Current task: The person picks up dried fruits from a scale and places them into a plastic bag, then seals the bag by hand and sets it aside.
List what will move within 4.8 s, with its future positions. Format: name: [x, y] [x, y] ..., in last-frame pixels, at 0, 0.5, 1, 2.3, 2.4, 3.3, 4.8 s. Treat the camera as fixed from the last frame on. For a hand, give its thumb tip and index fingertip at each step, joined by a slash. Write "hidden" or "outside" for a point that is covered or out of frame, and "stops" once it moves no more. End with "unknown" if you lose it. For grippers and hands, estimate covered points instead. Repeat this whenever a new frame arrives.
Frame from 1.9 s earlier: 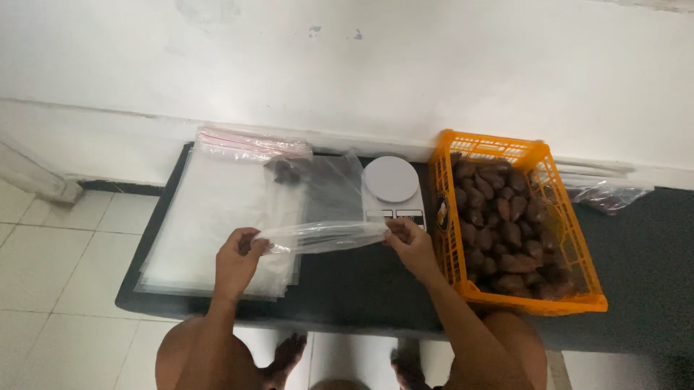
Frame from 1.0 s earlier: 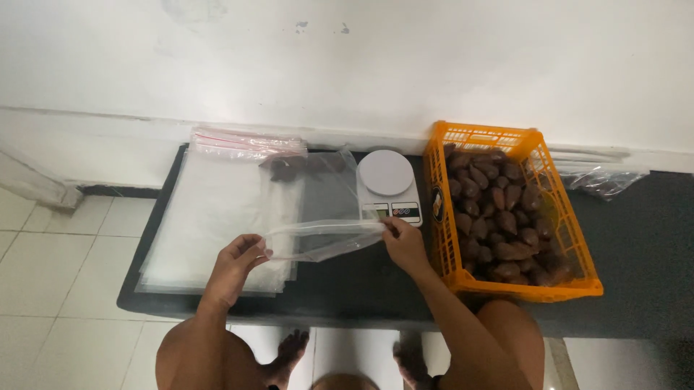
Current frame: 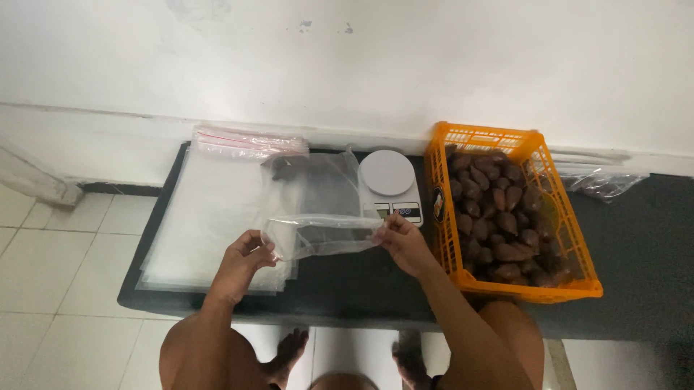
clear zip bag with brown fruits: [319, 203] [319, 203] [318, 209] [326, 216] [327, 216] [327, 215] [321, 219]
left hand: [273, 247]/[271, 240] [252, 245]/[247, 237] [249, 250]/[254, 243] [296, 273]/[291, 251] [298, 274]/[294, 254] [291, 259]/[290, 252] [260, 286]/[264, 258]
right hand: [381, 231]/[385, 227] [395, 234]/[391, 224] [392, 238]/[391, 230] [382, 240]/[388, 234] [383, 240]/[390, 234] [392, 240]/[395, 231] [407, 241]/[407, 232]

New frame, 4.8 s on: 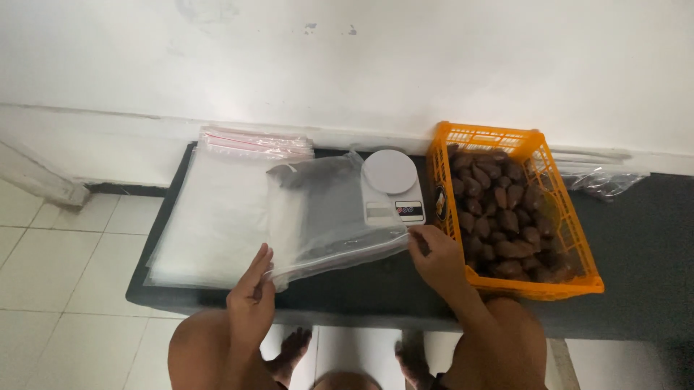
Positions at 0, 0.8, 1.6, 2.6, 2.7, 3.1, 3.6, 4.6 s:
clear zip bag with brown fruits: [325, 216] [331, 228] [324, 234] [320, 239] [320, 240] [321, 237] [315, 235] [314, 232]
left hand: [265, 281]/[269, 254] [283, 290]/[273, 273] [269, 304]/[266, 290] [260, 304]/[261, 293] [263, 301]/[256, 292] [309, 243]/[308, 217] [315, 225]/[309, 202] [316, 222]/[300, 199]
right hand: [410, 237]/[410, 228] [400, 268]/[400, 254] [395, 272]/[394, 275] [394, 305]/[381, 272] [387, 301]/[384, 280] [332, 231]/[328, 204] [315, 223]/[316, 197] [317, 220]/[324, 195]

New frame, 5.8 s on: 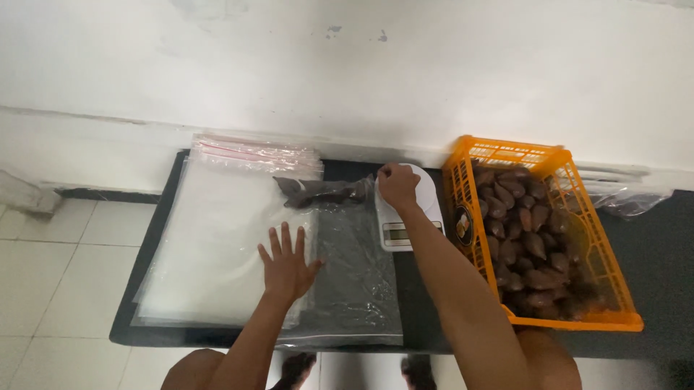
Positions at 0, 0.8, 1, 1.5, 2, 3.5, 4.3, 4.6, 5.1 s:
left hand: [323, 260]/[301, 230] [328, 259]/[301, 227] [328, 241]/[315, 210] [331, 241]/[316, 214] [322, 254]/[302, 220] [262, 322]/[270, 314] [305, 326]/[310, 317] [292, 329]/[298, 321] [282, 318]/[284, 310]
right hand: [379, 175]/[381, 174] [357, 201]/[360, 195] [339, 226]/[342, 210] [330, 236]/[337, 212] [340, 290]/[341, 257] [397, 312]/[393, 310] [379, 331]/[374, 321] [380, 329]/[373, 325] [386, 317]/[375, 311]

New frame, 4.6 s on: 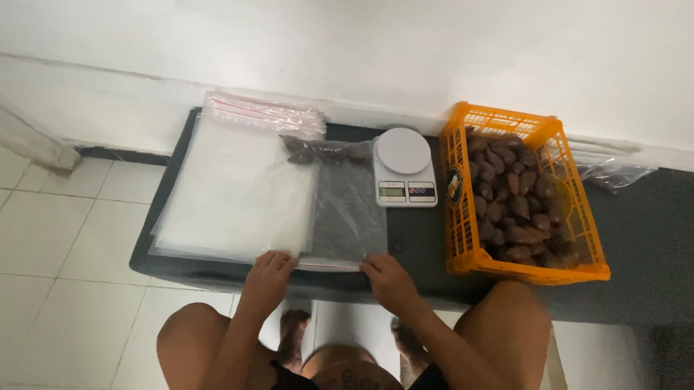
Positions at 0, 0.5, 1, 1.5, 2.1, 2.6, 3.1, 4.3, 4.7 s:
clear zip bag with brown fruits: [325, 204] [325, 201] [324, 201] [325, 196] [327, 192] [326, 188] stops
left hand: [288, 270]/[294, 263] [279, 261]/[281, 255] [273, 264]/[277, 249] [265, 245]/[268, 240] [259, 234]/[262, 228] [275, 237]/[283, 229] [277, 227]/[281, 222] [306, 235]/[306, 228] [307, 233]/[307, 227]
right hand: [367, 272]/[361, 268] [374, 263]/[364, 258] [371, 269]/[365, 261] [380, 250]/[375, 249] [384, 240]/[383, 238] [380, 241]/[377, 237] [378, 236]/[377, 232] [355, 237]/[352, 232] [358, 233]/[354, 235]

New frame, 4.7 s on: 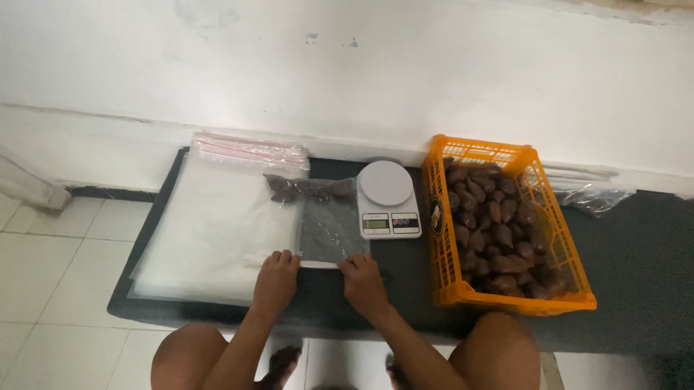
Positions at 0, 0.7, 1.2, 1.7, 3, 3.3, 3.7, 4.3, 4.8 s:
clear zip bag with brown fruits: [310, 222] [310, 219] [309, 214] [310, 211] [314, 209] [314, 202] [312, 196] [312, 215] [303, 215]
left hand: [294, 269]/[294, 263] [289, 264]/[295, 257] [291, 252]/[293, 242] [293, 245]/[293, 240] [280, 231]/[277, 226] [279, 197]/[270, 192] [282, 191]/[268, 179] [278, 192]/[277, 191] [274, 242]/[270, 237]
right hand: [344, 268]/[341, 270] [344, 265]/[340, 263] [347, 251]/[343, 250] [350, 242]/[344, 243] [350, 230]/[351, 229] [353, 189]/[356, 191] [357, 177]/[356, 173] [358, 181]/[355, 184] [341, 231]/[341, 234]

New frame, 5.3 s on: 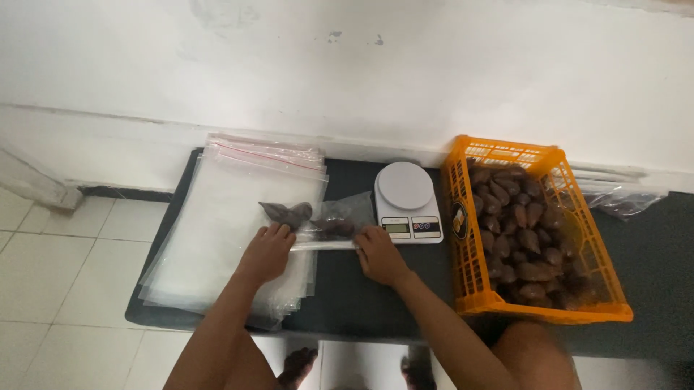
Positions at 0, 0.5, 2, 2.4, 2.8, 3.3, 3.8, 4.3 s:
clear zip bag with brown fruits: [320, 223] [321, 216] [447, 255] [647, 253] outside [618, 209] [655, 204] [655, 204]
left hand: [284, 251]/[291, 242] [286, 232]/[288, 221] [420, 242]/[404, 233] [594, 257]/[619, 245] [661, 232]/[671, 227] [603, 216]/[596, 204] [609, 212]/[627, 198] [313, 276]/[297, 250]
right hand: [357, 249]/[356, 244] [360, 228]/[357, 221] [482, 248]/[473, 235] [672, 252]/[674, 246] outside [635, 207]/[637, 203] [669, 239]/outside [565, 202]/[576, 184]

